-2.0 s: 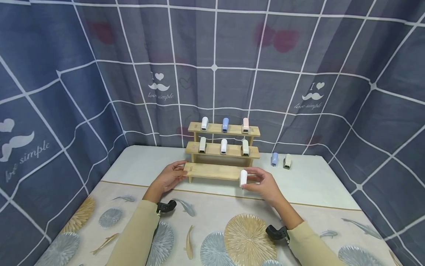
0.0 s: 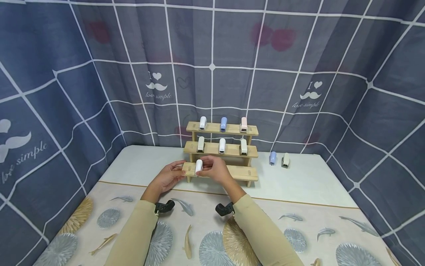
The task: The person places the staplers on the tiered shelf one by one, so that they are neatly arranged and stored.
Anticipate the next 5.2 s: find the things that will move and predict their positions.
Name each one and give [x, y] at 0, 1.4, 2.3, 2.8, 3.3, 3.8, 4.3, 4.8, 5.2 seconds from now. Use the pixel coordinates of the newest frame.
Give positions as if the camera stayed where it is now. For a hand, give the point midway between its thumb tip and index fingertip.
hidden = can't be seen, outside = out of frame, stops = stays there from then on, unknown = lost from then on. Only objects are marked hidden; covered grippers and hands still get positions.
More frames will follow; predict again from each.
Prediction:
right hand: [195, 168] [225, 171] [274, 165] [288, 159] stops

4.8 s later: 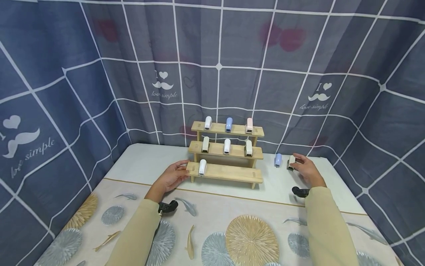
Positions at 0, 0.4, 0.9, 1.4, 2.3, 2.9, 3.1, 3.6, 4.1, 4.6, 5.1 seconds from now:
cream mini stapler: [292, 163] [291, 163] [291, 163] [290, 164] [282, 169] [271, 172] [267, 173] [254, 173] [239, 172] [228, 169] [225, 168]
right hand: [294, 160] [293, 161] [293, 162] [291, 162] [282, 168] [270, 172] [266, 173] [252, 173] [237, 172] [227, 168] [223, 167]

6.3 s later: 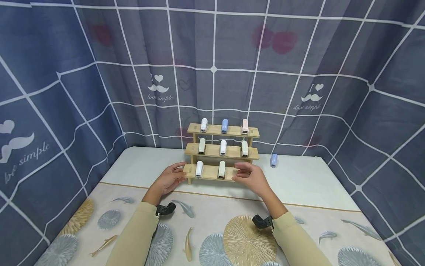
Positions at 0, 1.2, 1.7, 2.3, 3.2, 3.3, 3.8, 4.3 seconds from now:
right hand: [233, 172] [277, 158] [275, 158] [274, 158] [272, 161] [272, 161] [271, 163] [270, 166]

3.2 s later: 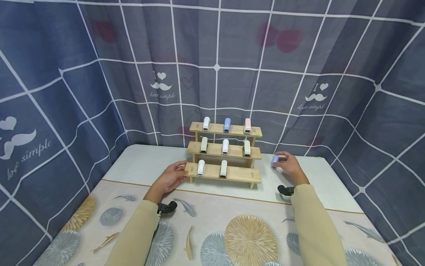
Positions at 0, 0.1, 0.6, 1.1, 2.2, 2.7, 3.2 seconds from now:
blue mini stapler: [275, 161] [274, 162] [275, 163] [274, 167] [262, 173] [251, 173] [246, 172]
right hand: [274, 161] [274, 161] [274, 163] [273, 166] [263, 172] [250, 173] [244, 172]

